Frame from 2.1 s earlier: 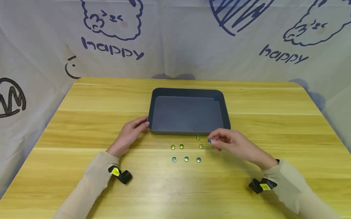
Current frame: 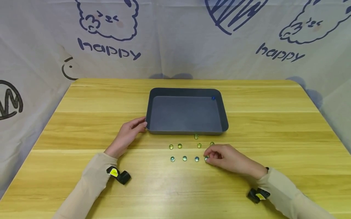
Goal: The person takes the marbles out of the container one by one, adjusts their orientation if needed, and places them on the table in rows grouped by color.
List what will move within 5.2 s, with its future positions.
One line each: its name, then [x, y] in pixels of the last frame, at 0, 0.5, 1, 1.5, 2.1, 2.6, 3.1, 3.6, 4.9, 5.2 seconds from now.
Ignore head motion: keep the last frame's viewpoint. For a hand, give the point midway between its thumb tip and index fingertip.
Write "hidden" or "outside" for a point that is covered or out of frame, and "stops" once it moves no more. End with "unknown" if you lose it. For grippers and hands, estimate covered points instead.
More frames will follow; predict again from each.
right hand: [202, 157] [202, 157] [202, 156] [204, 157] [207, 155] [214, 116] [209, 93] [208, 94] [209, 97] [209, 97]

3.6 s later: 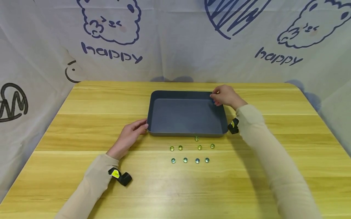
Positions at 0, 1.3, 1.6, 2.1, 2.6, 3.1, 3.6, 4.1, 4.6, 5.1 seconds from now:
dark blue glass marble: hidden hidden hidden hidden hidden [210, 100] [217, 114] [220, 138] [214, 158] [216, 161]
right hand: [208, 96] [209, 100] [209, 100] [209, 102] [203, 103] [206, 102] [212, 116] [217, 138] [210, 157] [211, 159]

